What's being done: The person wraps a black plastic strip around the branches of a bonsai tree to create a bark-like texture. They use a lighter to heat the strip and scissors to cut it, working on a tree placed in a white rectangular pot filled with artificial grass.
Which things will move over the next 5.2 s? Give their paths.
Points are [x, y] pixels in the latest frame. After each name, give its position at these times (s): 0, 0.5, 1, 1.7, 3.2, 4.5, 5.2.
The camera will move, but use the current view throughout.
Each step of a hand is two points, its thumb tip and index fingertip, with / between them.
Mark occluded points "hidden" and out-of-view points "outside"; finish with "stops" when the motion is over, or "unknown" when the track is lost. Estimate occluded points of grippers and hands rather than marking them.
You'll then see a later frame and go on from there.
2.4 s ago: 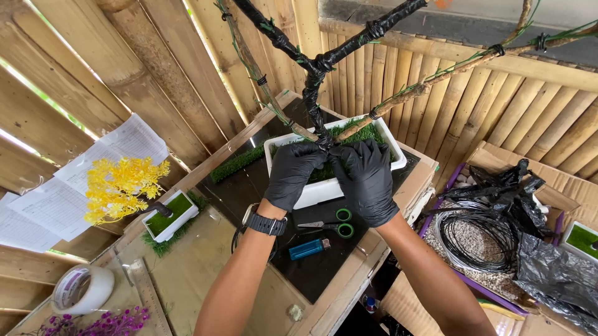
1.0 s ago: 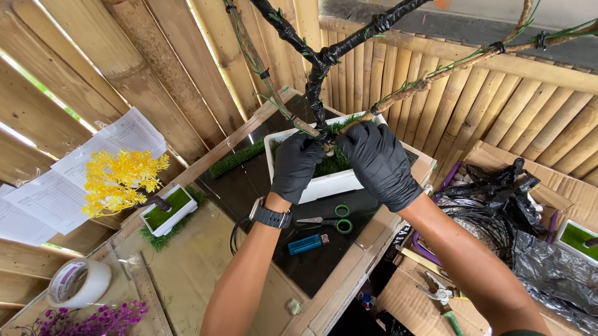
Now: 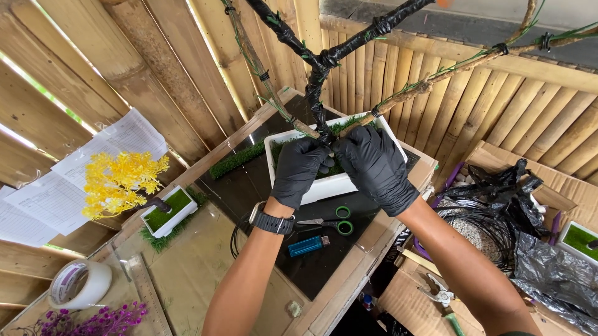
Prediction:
black plastic strip: [328, 141] [329, 139] [329, 140] [329, 141] [329, 141] [327, 151] [328, 157]
left hand: [332, 144]/[333, 147] [331, 145]/[331, 147] [331, 150]/[331, 149] [331, 147]/[331, 149] [328, 147]/[331, 149] [321, 146]/[320, 149] [323, 153]/[321, 161]
right hand: [330, 149]/[344, 147] [340, 151]/[345, 152] [339, 150]/[339, 147] [338, 152]/[340, 146] [340, 140]/[347, 145] [331, 176]/[337, 174] [328, 169]/[329, 163]

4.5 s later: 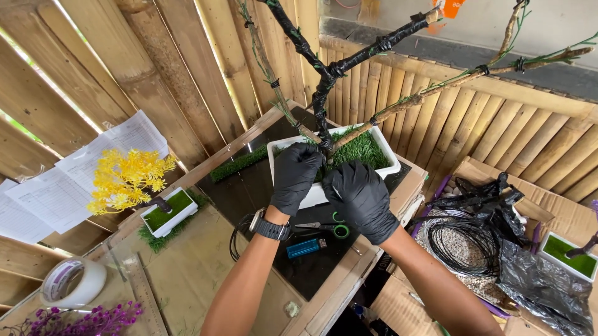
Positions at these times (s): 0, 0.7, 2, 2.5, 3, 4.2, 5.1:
black plastic strip: [326, 157] [327, 162] [332, 160] [343, 146] [354, 141] [335, 145] [349, 141]
left hand: [320, 152]/[320, 154] [322, 158]/[320, 166] [325, 153]/[320, 140] [339, 146]/[326, 141] [334, 146]/[323, 131] [342, 133]/[324, 143] [342, 138]/[317, 156]
right hand: [329, 180]/[335, 178] [327, 172]/[328, 166] [343, 170]/[342, 171] [358, 144]/[361, 143] [379, 139]/[392, 128] [349, 152]/[350, 135] [378, 149]/[381, 146]

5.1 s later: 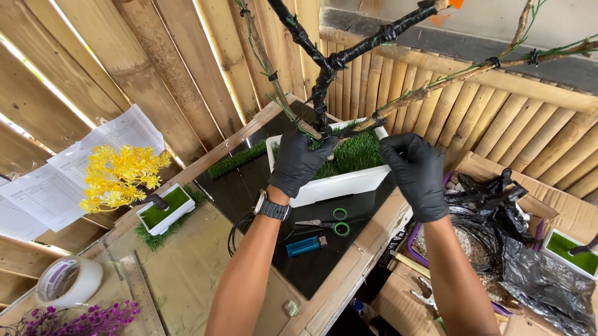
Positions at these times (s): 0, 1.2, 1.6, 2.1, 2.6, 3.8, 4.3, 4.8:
black plastic strip: [353, 136] [329, 126] [333, 126] [325, 133] [327, 133] [326, 145] [326, 145] [331, 149]
left hand: [346, 133]/[319, 152] [340, 133]/[327, 119] [338, 131]/[324, 120] [324, 144]/[314, 127] [327, 130]/[323, 113] [321, 161]/[317, 161] [320, 160]/[313, 159] [315, 152]/[309, 144]
right hand: [382, 145]/[386, 141] [355, 110]/[354, 83] [343, 127]/[323, 114] [331, 110]/[322, 102] [321, 111]/[321, 95] [327, 161]/[327, 152] [326, 162]/[325, 150] [331, 161]/[330, 161]

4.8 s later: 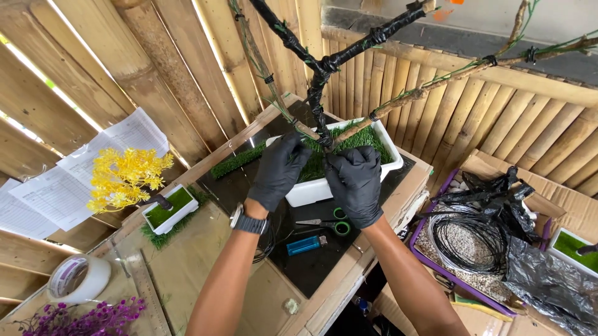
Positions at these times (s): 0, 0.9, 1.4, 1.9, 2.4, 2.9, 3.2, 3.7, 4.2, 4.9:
green-handled scissors: [329, 222] [329, 222] [329, 222] [335, 223] [354, 198] [317, 181] [316, 171] [315, 172] [315, 173] [322, 161]
black plastic strip: [329, 149] [334, 147] [340, 144] [335, 144] stops
left hand: [313, 153]/[308, 145] [332, 148]/[325, 136] [332, 146]/[325, 143] [332, 145]/[325, 140] [335, 144]/[328, 161] [334, 139]/[321, 157] [335, 140]/[321, 158] [329, 141]/[320, 159] [332, 142]/[321, 160] [344, 141]/[326, 137]
right hand: [328, 162]/[327, 162] [351, 153]/[348, 150] [354, 154]/[367, 146] [338, 238]/[336, 210] [348, 205]/[366, 202] [304, 204]/[312, 177] [312, 199]/[309, 183] [332, 152]/[335, 152] [341, 151]/[342, 151] [335, 156]/[336, 154]

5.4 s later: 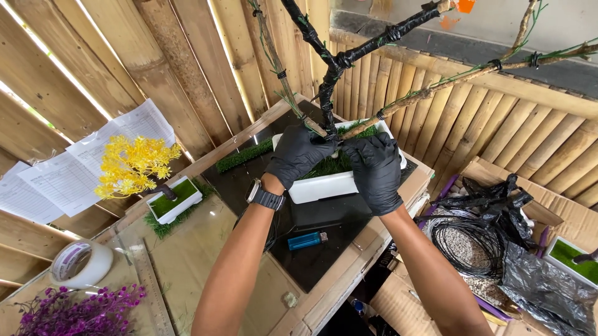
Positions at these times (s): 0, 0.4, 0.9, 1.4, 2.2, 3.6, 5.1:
left hand: [342, 135]/[326, 147] [344, 140]/[329, 149] [335, 147]/[326, 147] [335, 148]/[324, 150] [330, 150]/[323, 143] [335, 147]/[316, 132] [338, 139]/[319, 121]
right hand: [345, 145]/[347, 145] [346, 140]/[352, 143] [348, 144]/[358, 140] [354, 136]/[361, 135] [356, 135]/[361, 138] [359, 136]/[360, 137] [354, 139]/[356, 126]

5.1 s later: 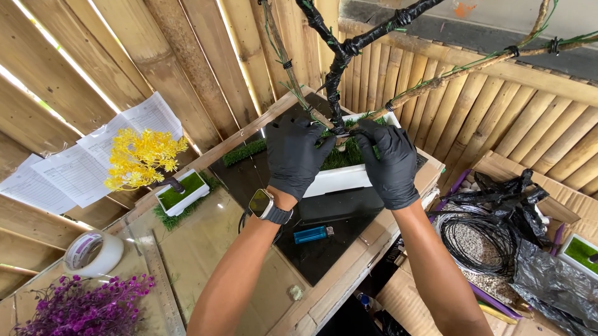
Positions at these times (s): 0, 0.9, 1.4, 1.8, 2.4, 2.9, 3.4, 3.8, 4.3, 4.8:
blue lighter: [313, 234] [313, 234] [313, 234] [313, 234] [313, 234] [406, 176] [378, 151] [374, 139] [377, 146] [372, 140]
left hand: [345, 133]/[325, 114] [337, 132]/[323, 131] [346, 133]/[323, 119] [350, 132]/[325, 117] [344, 131]/[325, 126] [343, 129]/[323, 131] [344, 131]/[324, 127] [344, 129]/[323, 119] stops
right hand: [361, 133]/[363, 119] [358, 129]/[359, 123] [359, 129]/[362, 126] [359, 134]/[366, 124] [319, 237]/[324, 223] [391, 180]/[392, 166] [365, 147]/[377, 147] [364, 141]/[371, 140] [366, 141]/[373, 145] [362, 141]/[371, 138]

